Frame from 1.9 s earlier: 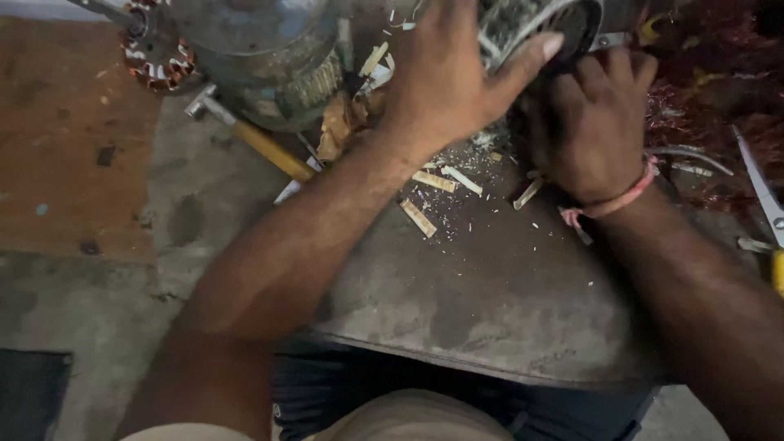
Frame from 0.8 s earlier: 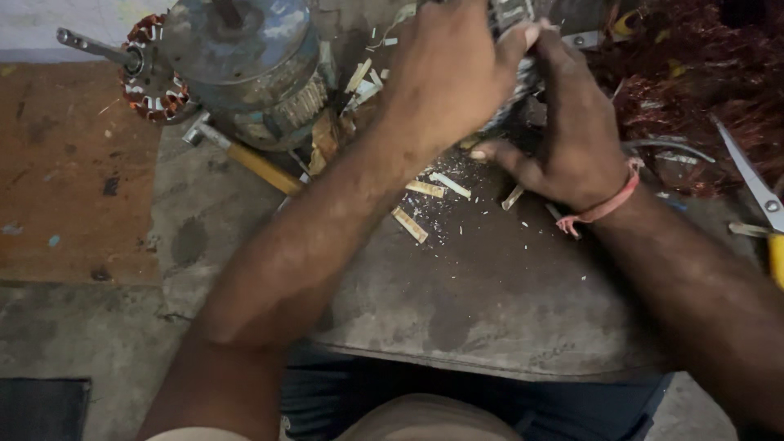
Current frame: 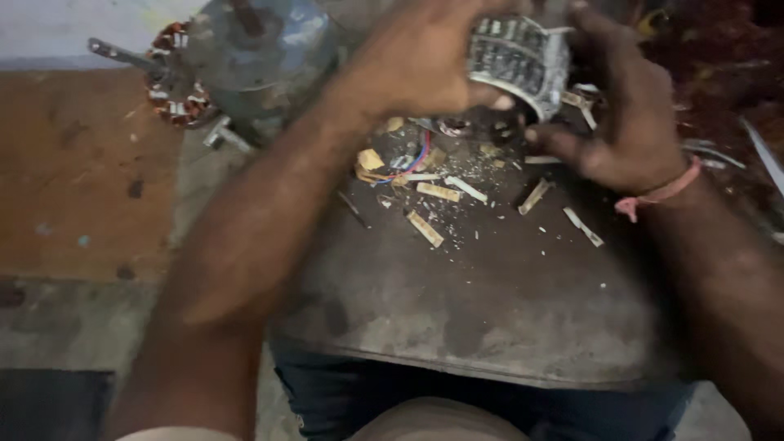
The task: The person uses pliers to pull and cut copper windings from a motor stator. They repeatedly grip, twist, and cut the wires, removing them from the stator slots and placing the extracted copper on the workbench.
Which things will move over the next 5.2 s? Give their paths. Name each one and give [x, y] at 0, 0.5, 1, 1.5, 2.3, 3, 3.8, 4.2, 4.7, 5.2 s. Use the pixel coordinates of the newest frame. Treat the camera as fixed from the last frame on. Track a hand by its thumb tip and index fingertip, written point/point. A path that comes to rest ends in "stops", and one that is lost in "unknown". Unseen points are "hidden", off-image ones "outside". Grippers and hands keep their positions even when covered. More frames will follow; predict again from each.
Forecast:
silver motor stator housing: [530, 57] [542, 49] [537, 65] [530, 71] [534, 66] [539, 69] [546, 69] [541, 72] [529, 72] [537, 68]
blue-handled pliers: hidden [603, 162] [619, 166] [627, 165] [544, 200] [527, 152] [539, 129] [536, 156] [554, 139] [520, 166]
right hand: [527, 131]/[567, 23] [610, 74]/[640, 48] [642, 205]/[679, 174] [642, 181]/[673, 183] [569, 235]/[551, 234] [557, 142]/[533, 141] [522, 152]/[533, 145] [561, 169]/[528, 161] [567, 190]/[578, 152] [530, 174]/[516, 188]

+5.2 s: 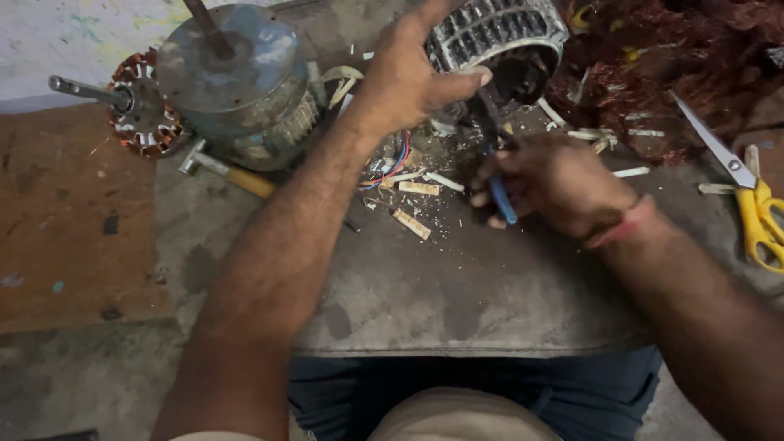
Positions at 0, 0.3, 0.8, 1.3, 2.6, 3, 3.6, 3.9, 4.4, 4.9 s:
blue-handled pliers: [494, 147] [512, 131] [511, 132] [487, 146] [483, 160] [515, 144] [504, 124] [507, 117] [508, 118] [529, 137]
left hand: [480, 80]/outside [482, 76]/[469, 2] [476, 69]/[466, 1] [480, 67]/outside [479, 71]/[466, 6] [488, 79]/[465, 5] [489, 81]/[466, 7] [484, 81]/[467, 17] stops
right hand: [503, 154]/[492, 169] [531, 148]/[519, 164] [507, 170]/[521, 165] [499, 161]/[484, 183] [488, 180]/[475, 200] [554, 155]/[530, 191] [535, 120]/[509, 140] [504, 135]/[498, 139] [521, 164]/[530, 138] [562, 131]/[521, 156]

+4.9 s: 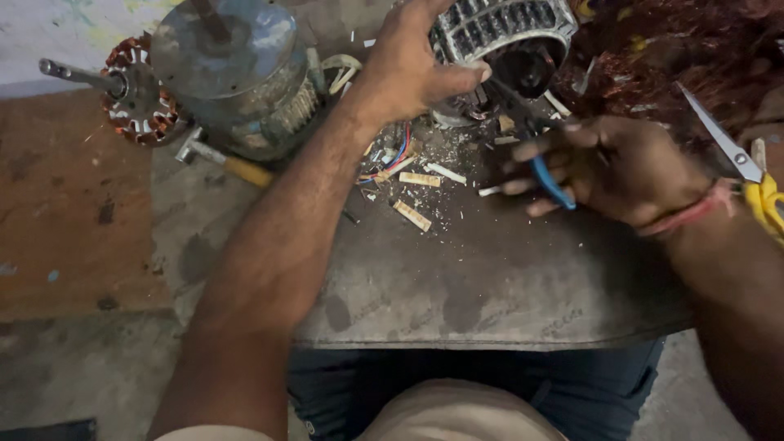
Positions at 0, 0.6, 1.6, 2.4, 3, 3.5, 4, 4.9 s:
silver motor stator housing: [503, 54] [496, 52] [511, 52] [519, 47] [487, 60] [486, 55] [495, 48] [499, 58]
blue-handled pliers: [534, 127] [521, 109] [498, 144] [522, 133] [532, 121] [533, 111] [482, 156] [512, 137]
left hand: [484, 77]/outside [475, 72]/outside [509, 61]/outside [509, 49]/outside [490, 32]/outside [477, 5]/outside [492, 15]/outside [499, 35]/outside
right hand: [569, 122]/[526, 148] [550, 153]/[548, 121] [491, 165]/[491, 176] [522, 156]/[524, 179] [551, 164]/[553, 132] [559, 140]/[552, 108] [478, 197]/[488, 204] [535, 155]/[506, 171]

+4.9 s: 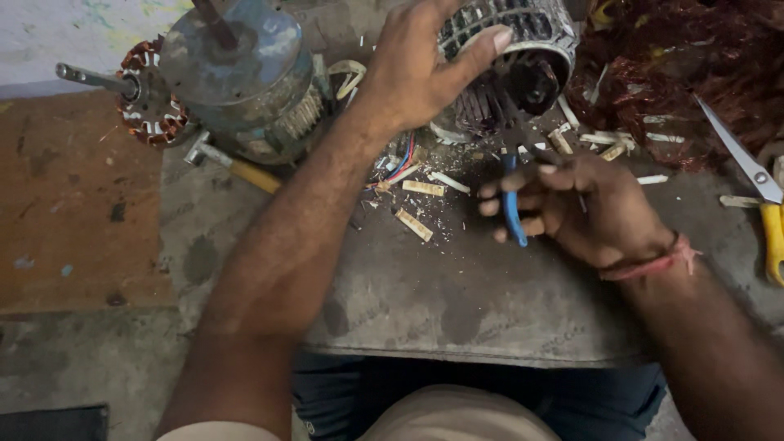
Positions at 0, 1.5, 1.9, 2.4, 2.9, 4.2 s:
silver motor stator housing: [507, 66] [519, 59] [519, 61] [521, 67] [526, 65] [506, 69]
blue-handled pliers: [518, 147] [517, 135] [514, 133] [519, 132] [538, 138] [527, 140]
left hand: [506, 44]/outside [527, 78]/outside [525, 72]/[483, 3] [509, 79]/[499, 11] [509, 78]/outside [484, 77]/[472, 21]
right hand: [541, 166]/[511, 181] [543, 145]/[518, 152] [558, 144]/[522, 160] [521, 185]/[536, 158] [558, 146]/[543, 154] [536, 186]/[553, 160]

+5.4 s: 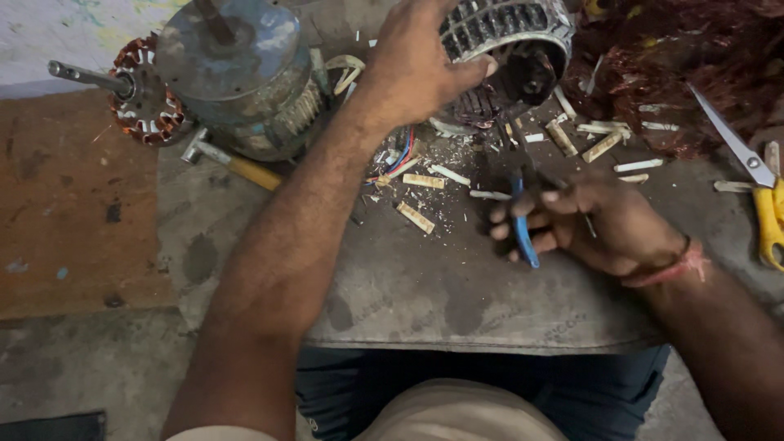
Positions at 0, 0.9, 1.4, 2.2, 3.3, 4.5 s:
silver motor stator housing: [505, 61] [507, 61] [515, 55] [512, 47] [499, 59] hidden
blue-handled pliers: [524, 174] [522, 141] [532, 131] [490, 179] [515, 137] [522, 140]
left hand: [497, 63]/outside [482, 69]/[465, 14] [505, 58]/outside [522, 36]/outside [504, 59]/outside unknown
right hand: [552, 196]/[524, 219] [522, 179]/[535, 180] [541, 165]/[561, 151] [474, 211]/[477, 222] [546, 145]/[513, 177] [513, 167]/[521, 157]

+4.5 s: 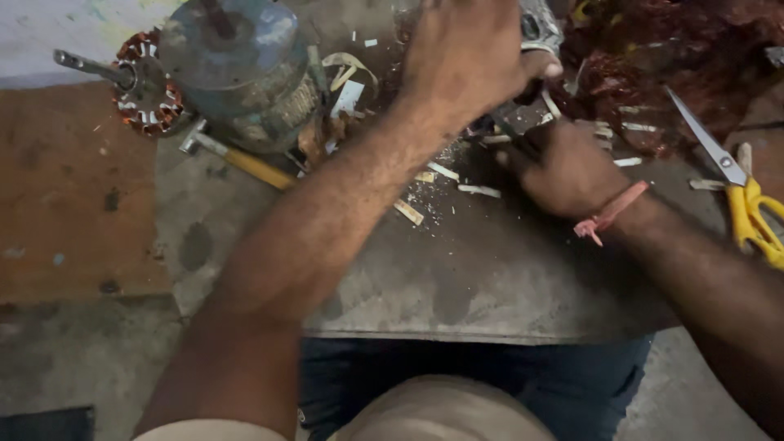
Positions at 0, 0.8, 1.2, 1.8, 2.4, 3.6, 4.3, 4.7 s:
silver motor stator housing: hidden [526, 49] [524, 52] [492, 70] [494, 77] [486, 70] [492, 73] [476, 76]
blue-handled pliers: [514, 135] [506, 180] [478, 189] [600, 135] [584, 150] stops
right hand: [505, 161]/[514, 153] [495, 198]/[497, 221] [465, 215]/[475, 227] [587, 173]/[617, 153] outside/[532, 19] [558, 13]/[528, 20] outside/[533, 7] [549, 18]/[530, 18]

